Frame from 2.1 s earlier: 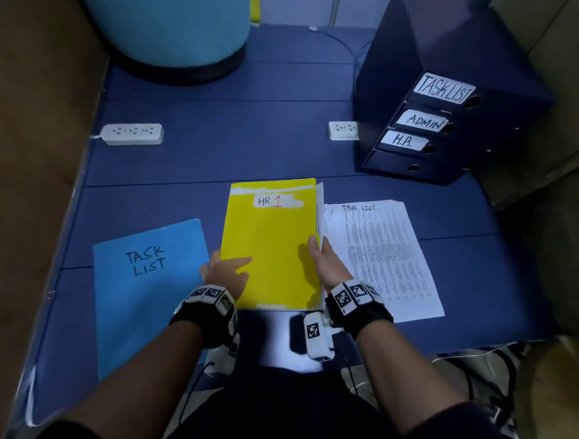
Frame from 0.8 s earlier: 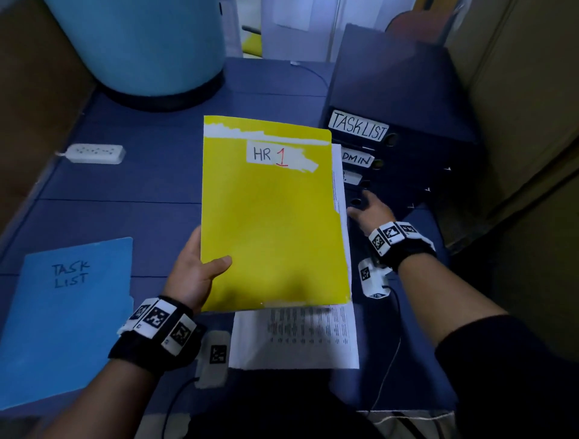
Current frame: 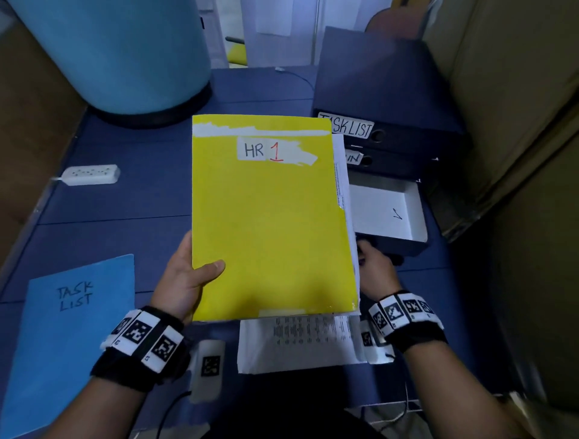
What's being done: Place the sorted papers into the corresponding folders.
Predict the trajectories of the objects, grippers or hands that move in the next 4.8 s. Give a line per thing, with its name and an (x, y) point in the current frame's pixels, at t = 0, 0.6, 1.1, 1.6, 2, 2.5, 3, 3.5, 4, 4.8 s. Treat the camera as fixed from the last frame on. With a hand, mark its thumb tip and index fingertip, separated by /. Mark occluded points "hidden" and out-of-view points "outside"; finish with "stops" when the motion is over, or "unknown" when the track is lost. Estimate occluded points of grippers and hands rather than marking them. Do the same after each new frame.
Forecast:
yellow HR 1 folder: (270, 217) (364, 233) (364, 208) (359, 209) (358, 184) hidden hidden hidden hidden hidden
blue TASK LIST folder: (68, 335) (68, 335) (68, 335) (68, 335) (68, 335) (68, 335) (68, 335) (87, 331) (110, 269) (237, 266)
dark blue drawer labeled H.R.: (380, 226) (419, 202) (419, 202) (363, 245) (359, 202) (359, 179) stops
left hand: (223, 265)/(218, 227) (325, 254)/(307, 210) (332, 228)/(327, 212) (324, 221)/(326, 210) (279, 234)/(281, 224) (264, 243)/(267, 235) (179, 284)/(178, 271) (68, 376)/(15, 375) (27, 320)/(36, 314) (279, 302)/(254, 252)
right hand: (347, 259)/(350, 248) (431, 250)/(427, 247) (429, 224)/(427, 227) (376, 242)/(380, 249) (366, 202)/(375, 202) (356, 196)/(368, 185) (259, 258)/(262, 258) (131, 334)/(142, 320) (157, 291)/(169, 283) (267, 282)/(262, 279)

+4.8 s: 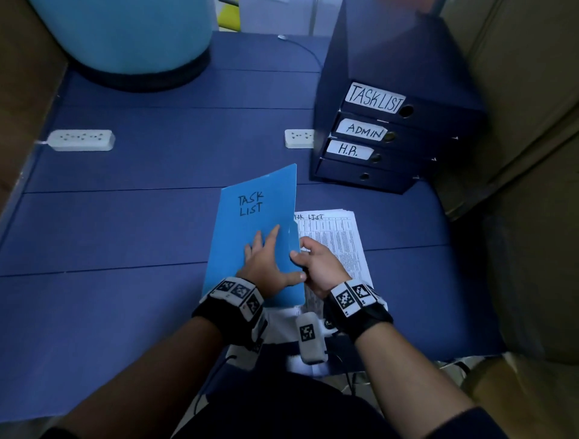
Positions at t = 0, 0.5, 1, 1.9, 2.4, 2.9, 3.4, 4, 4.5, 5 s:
blue TASK LIST folder: (255, 240) (240, 232) (216, 253) (212, 258) (212, 258) (212, 258) (212, 258) (212, 258) (212, 258) (172, 259)
stack of printed task list papers: (335, 253) (335, 253) (335, 253) (328, 265) (330, 270) (372, 196) (297, 185) (278, 224) (263, 239) (260, 252)
left hand: (304, 275)/(275, 226) (172, 230)/(172, 191) (145, 262)/(134, 236) (272, 286)/(264, 260) (268, 286)/(264, 260) (279, 282)/(261, 254) (234, 199)/(224, 171) (233, 240)/(225, 221) (218, 254)/(209, 231) (140, 308)/(101, 299)
right hand: (291, 256)/(287, 252) (316, 247)/(310, 243) (310, 260)/(312, 262) (332, 254)/(343, 254) (327, 258)/(332, 256) (404, 205)/(396, 186) (342, 200)/(345, 177) (312, 245)/(317, 222) (300, 246)/(296, 238) (297, 254)/(306, 250)

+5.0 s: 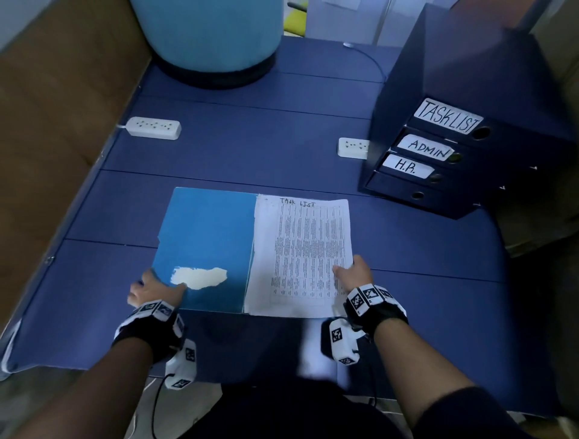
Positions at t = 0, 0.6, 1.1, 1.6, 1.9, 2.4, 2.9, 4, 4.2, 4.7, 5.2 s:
blue TASK LIST folder: (217, 249) (235, 233) (304, 247) (309, 248) (324, 226) (334, 160) (346, 159) outside outside (533, 163) (494, 160)
stack of printed task list papers: (299, 256) (309, 251) (353, 251) (374, 238) (389, 229) (424, 157) (441, 157) outside outside (543, 188) (575, 170)
dark blue drawer labeled TASKLIST: (480, 132) (480, 132) (480, 132) (480, 132) (480, 132) (489, 132) (492, 149) outside outside outside (541, 200)
left hand: (183, 290)/(151, 275) (191, 232)/(186, 234) (277, 269)/(269, 253) (273, 274)/(268, 248) (285, 258)/(281, 227) (287, 211)/(285, 173) (294, 207)/(292, 169) (534, 134)/(531, 118) outside/(572, 122) (482, 149)/(464, 126) (444, 149)/(442, 141)
right hand: (337, 265)/(346, 261) (348, 261)/(353, 256) (361, 235)/(351, 246) (353, 249)/(351, 253) (368, 243)/(368, 232) (455, 159)/(473, 142) (452, 173)/(461, 164) outside outside outside (578, 201)/(567, 221)

